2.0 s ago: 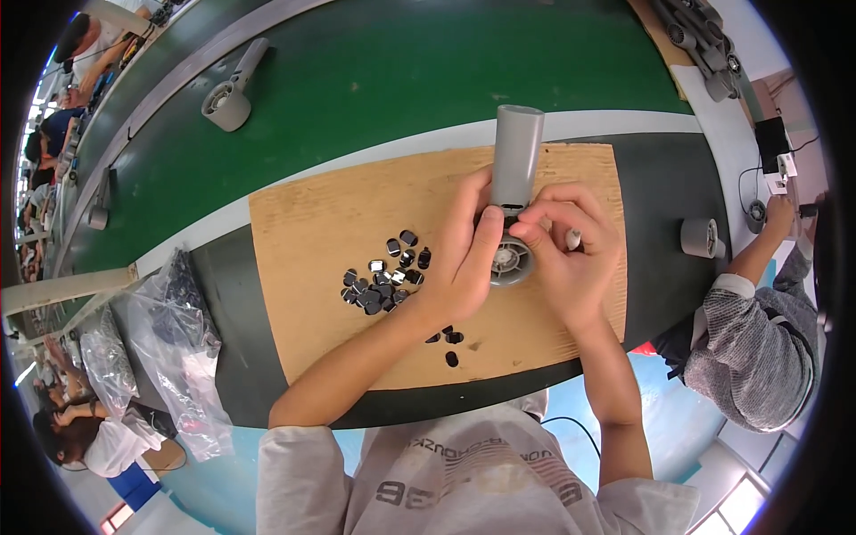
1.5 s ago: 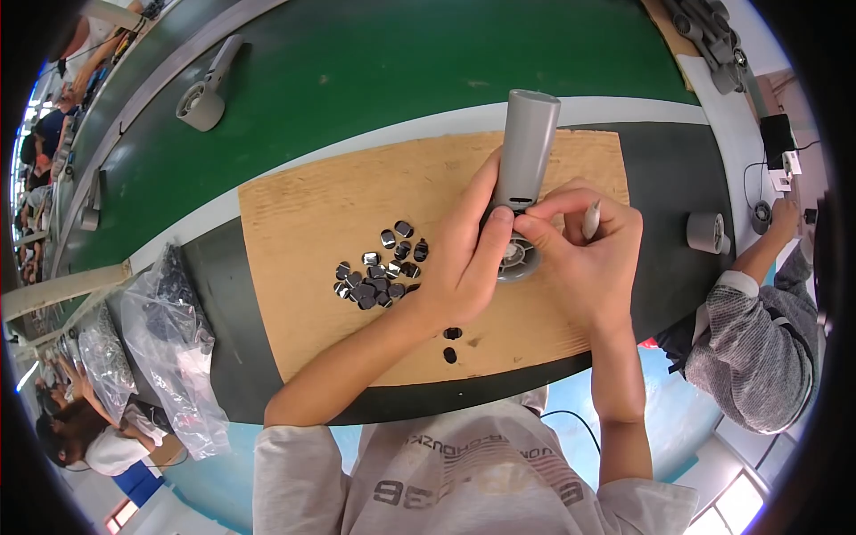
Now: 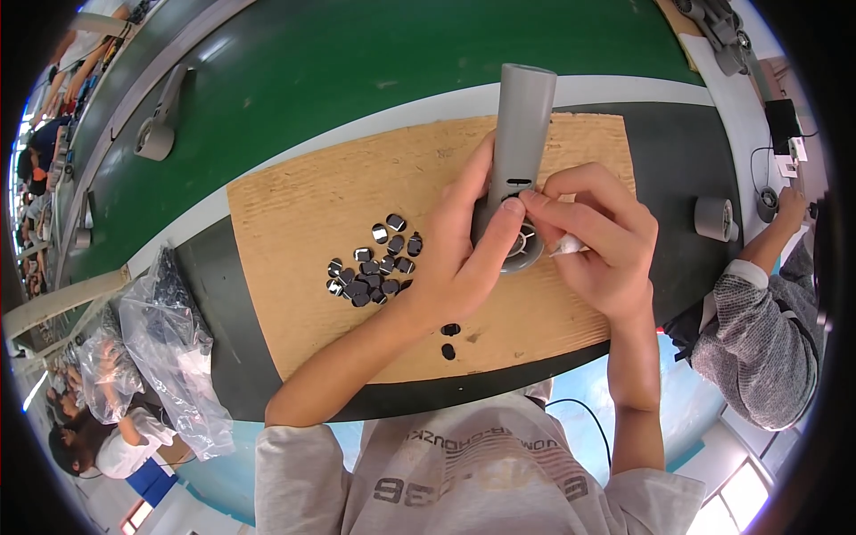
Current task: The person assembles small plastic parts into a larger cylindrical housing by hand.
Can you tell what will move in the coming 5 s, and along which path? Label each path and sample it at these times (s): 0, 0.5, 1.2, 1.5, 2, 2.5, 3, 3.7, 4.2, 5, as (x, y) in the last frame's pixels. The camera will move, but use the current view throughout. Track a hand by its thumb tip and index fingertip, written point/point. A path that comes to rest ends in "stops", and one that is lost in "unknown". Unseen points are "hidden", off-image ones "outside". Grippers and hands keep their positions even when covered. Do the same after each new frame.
gray hair dryer housing: (518, 174) (530, 176) (527, 177) (543, 179) (540, 182) (543, 189) (552, 188) (526, 177) (399, 112) (222, 57)
gray hair dryer housing: (716, 219) (716, 219) (716, 219) (716, 219) (716, 219) (716, 219) (716, 219) (716, 219) (716, 219) (688, 236)
small white metal-tipped tool: (568, 245) (563, 228) (542, 223) (558, 236) (553, 235) (575, 237) (553, 239) (555, 232) hidden hidden
small black oval button: (515, 198) (517, 215) (520, 221) (533, 230) (531, 232) (521, 234) (530, 237) (522, 226) hidden hidden
left hand: (512, 203)/(505, 131) (512, 233)/(514, 149) (516, 238)/(512, 145) (536, 238)/(528, 150) (528, 254)/(529, 175) (519, 247)/(526, 174) (530, 252)/(531, 174) (524, 230)/(521, 158) (415, 99)/(422, 86) (468, 85)/(452, 24)
right hand: (548, 214)/(532, 199) (573, 228)/(559, 225) (542, 235)/(558, 225) (557, 239)/(577, 235) (566, 233)/(575, 227) (581, 237)/(590, 227) (549, 249)/(566, 228) (562, 223)/(571, 216) (744, 197)/(745, 212) (659, 240)/(689, 210)

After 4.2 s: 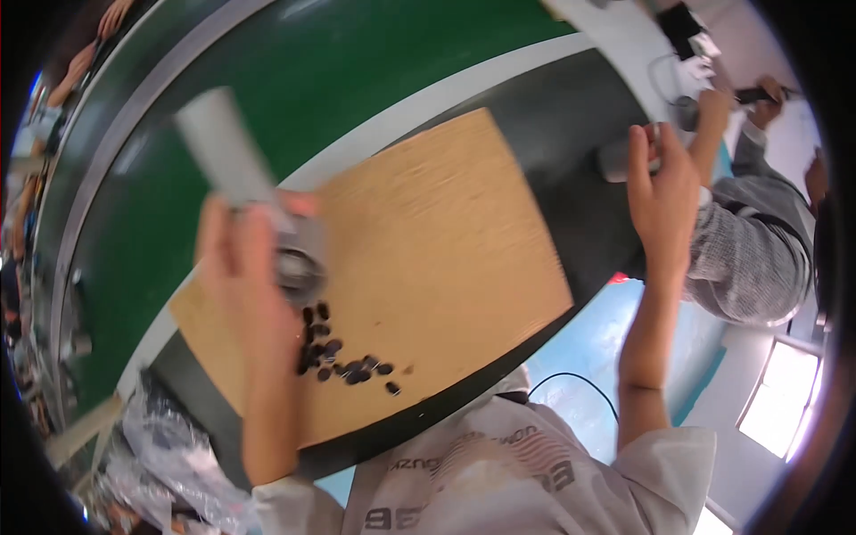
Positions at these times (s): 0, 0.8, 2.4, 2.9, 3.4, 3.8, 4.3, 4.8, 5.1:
gray hair dryer housing: (261, 207) (102, 266) stops
gray hair dryer housing: (621, 160) (576, 201) (400, 216) (397, 221) (403, 226) (404, 228) (400, 229) (419, 223) (430, 221)
small white metal-tipped tool: hidden hidden (467, 209) (476, 220) (477, 217) (448, 212) (451, 215) (467, 247) (446, 255)
small black oval button: hidden hidden (411, 236) (412, 239) (413, 249) (408, 253) (401, 257) (419, 261) (422, 262)
left hand: (260, 199)/(269, 177) (299, 165)/(274, 109) (431, 269)/(377, 202) (430, 273)/(374, 210) (430, 279)/(380, 215) (399, 253)/(389, 208) (403, 262)/(384, 213) (427, 267)/(396, 220) (432, 270)/(405, 221)
right hand: (641, 129)/(650, 143) (547, 220)/(570, 176) (427, 225)/(424, 216) (420, 235)/(422, 226) (418, 247)/(429, 237) (406, 252)/(420, 216) (409, 254)/(405, 220) (468, 244)/(468, 246) (458, 258)/(468, 254)

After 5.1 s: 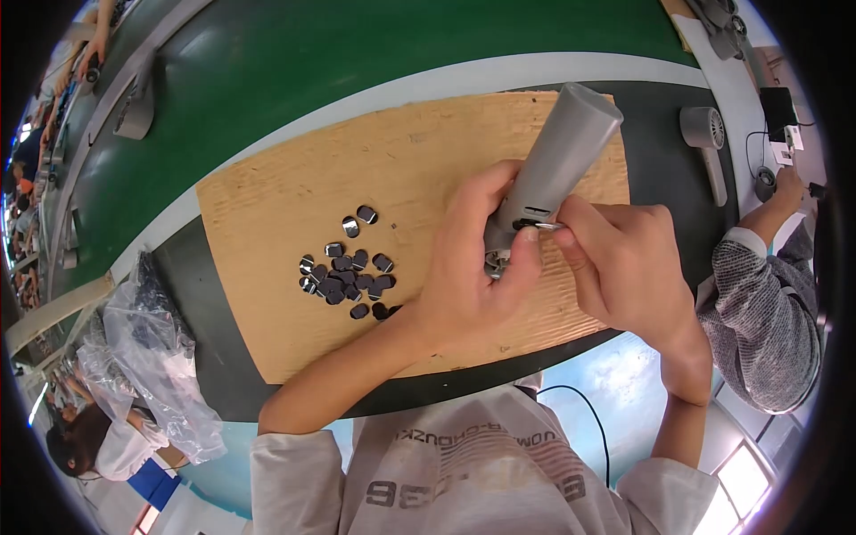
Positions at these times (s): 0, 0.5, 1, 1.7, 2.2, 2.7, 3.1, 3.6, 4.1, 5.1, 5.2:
gray hair dryer housing: (546, 185) (559, 188) (544, 169) (566, 199) (461, 114) (257, 15) (140, 115) stops
gray hair dryer housing: (706, 142) (706, 142) (706, 142) (706, 142) (706, 142) (674, 145) (579, 205) (392, 102) (474, 131) (489, 132) (489, 130)
small white metal-tipped tool: (551, 226) (556, 229) (559, 213) (645, 210) (692, 209) (653, 220) (610, 231) (489, 221) (572, 222) (532, 196) (542, 184)
small black oval button: hidden hidden hidden hidden hidden (460, 230) (460, 230) (460, 230) (505, 203) (478, 161) (478, 162)
left hand: (530, 236)/(524, 173) (528, 237)/(526, 173) (543, 233)/(528, 159) (530, 237)/(534, 176) (435, 127)/(444, 95) outside (533, 214)/(585, 149) (430, 122)/(414, 114) (466, 154)/(475, 136) (463, 163)/(487, 163) (463, 157)/(487, 158)
right hand: (562, 233)/(575, 234) (555, 237)/(579, 239) (570, 224)/(588, 222) (609, 213)/(618, 203) (682, 202)/(682, 199) (685, 173)/(700, 151) (636, 234)/(624, 203) (480, 231)/(483, 205) (519, 200)/(511, 193) (520, 167)/(496, 152) (514, 161)/(498, 146)

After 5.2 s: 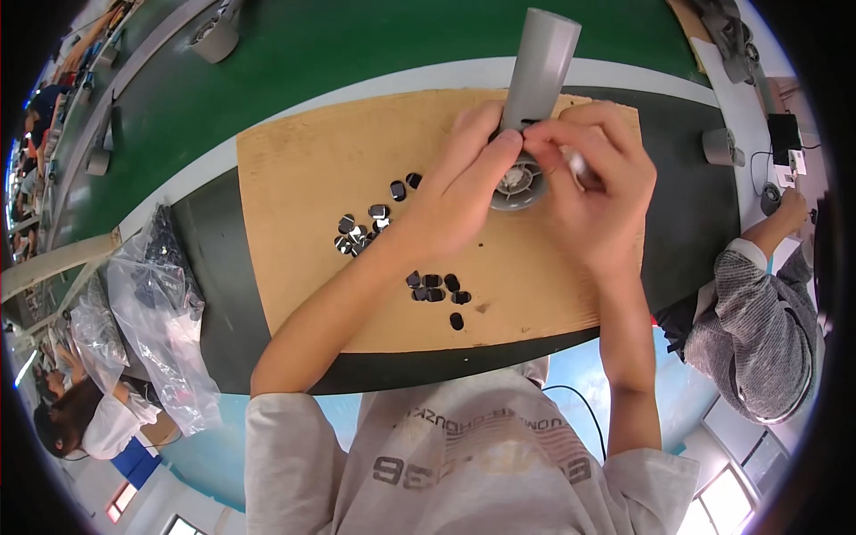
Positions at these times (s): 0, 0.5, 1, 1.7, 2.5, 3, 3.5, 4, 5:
gray hair dryer housing: (531, 115) (533, 111) (536, 118) (562, 151) (589, 179) (559, 158) (588, 209) (520, 134) (508, 130)
small white metal-tipped tool: (576, 163) (596, 152) (574, 188) (564, 189) (561, 218) (551, 197) hidden hidden (578, 135)
small black oval button: (523, 139) (523, 142) (523, 144) (537, 190) (544, 211) (530, 195) hidden hidden hidden
left hand: (508, 135)/(526, 140) (526, 139)/(527, 141) (532, 158)/(521, 140) (532, 207)/(537, 163) (546, 225)/(554, 168) (539, 212)/(536, 170) (547, 229)/(557, 184) (516, 163)/(521, 156) (510, 148)/(520, 124)
right hand: (551, 143)/(543, 125) (547, 137)/(553, 128) (570, 173)/(557, 153) (566, 193)/(561, 182) (562, 219)/(585, 209) (555, 204)/(574, 194) (555, 233)/(564, 213) (641, 141)/(640, 143) (539, 146)/(525, 104)

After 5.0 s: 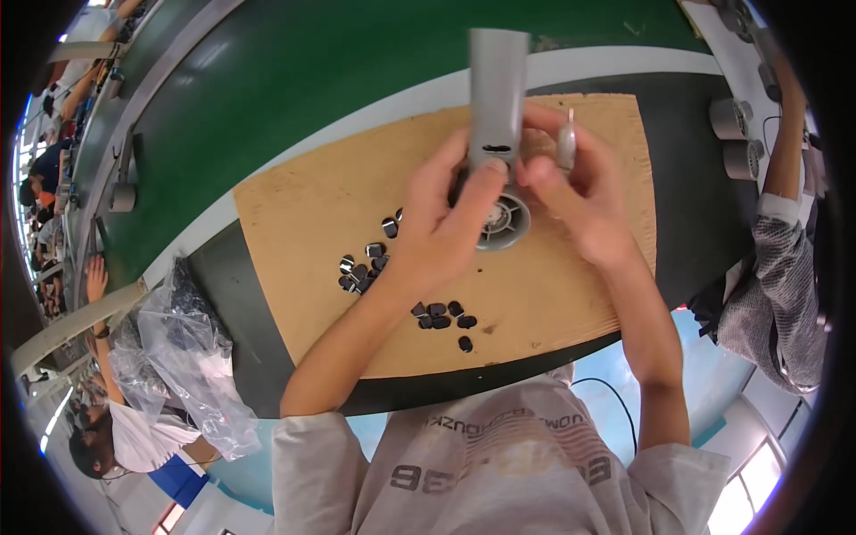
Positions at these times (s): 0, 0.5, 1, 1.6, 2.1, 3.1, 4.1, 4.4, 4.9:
gray hair dryer housing: (496, 144) (339, 19) (143, 149) stops
gray hair dryer housing: (730, 119) (730, 119) (728, 105) (418, 132) (389, 126) (464, 163) (462, 166) stops
small white metal-tipped tool: (567, 144) (695, 190) (615, 221) (475, 271) (496, 269) (567, 188) (571, 195) (507, 200) (515, 210)
small black oval button: hidden hidden hidden hidden hidden (487, 185) (478, 197) (483, 206) (487, 216)
left hand: (496, 169)/(507, 138) (338, 2)/(337, 11) outside (418, 122)/(432, 97) (396, 125)/(406, 92) (466, 178)/(474, 131) (474, 207)/(464, 144) (485, 227)/(472, 150) (491, 233)/(479, 156)
right hand: (524, 165)/(507, 116) (681, 187)/(683, 157) (712, 121)/(733, 95) (455, 274)/(451, 251) (461, 260)/(464, 253) (500, 193)/(502, 181) (553, 208)/(534, 199) (510, 213)/(526, 206) (513, 222)/(537, 206)

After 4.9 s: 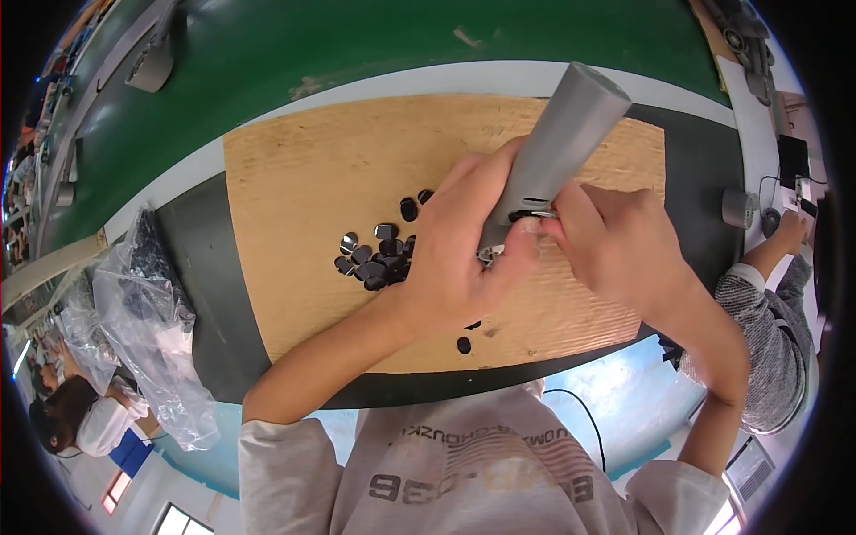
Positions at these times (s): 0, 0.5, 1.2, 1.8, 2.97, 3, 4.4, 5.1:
gray hair dryer housing: (544, 166) (569, 182) (521, 131) outside stops
gray hair dryer housing: (740, 207) (740, 207) (740, 207) (733, 195) (458, 111) (471, 116) (536, 155) (549, 160)
small white metal-tipped tool: (546, 214) hidden hidden hidden (591, 235) (608, 236) (580, 247) (612, 236)
small black oval button: hidden hidden hidden hidden (539, 222) (553, 220) (545, 185) (554, 190)
left hand: (522, 233)/(528, 151) (551, 233)/(564, 155) (496, 153)/(504, 121) outside (441, 95)/(465, 84) (459, 107)/(481, 94) (539, 189)/(548, 140) (547, 191)/(561, 147)
right hand: (542, 226)/(569, 214) (577, 236)/(584, 222) (691, 193)/(686, 205) (726, 189)/(746, 189) (522, 232)/(529, 204) (537, 230)/(545, 203) (577, 209)/(573, 199) (574, 209)/(577, 193)

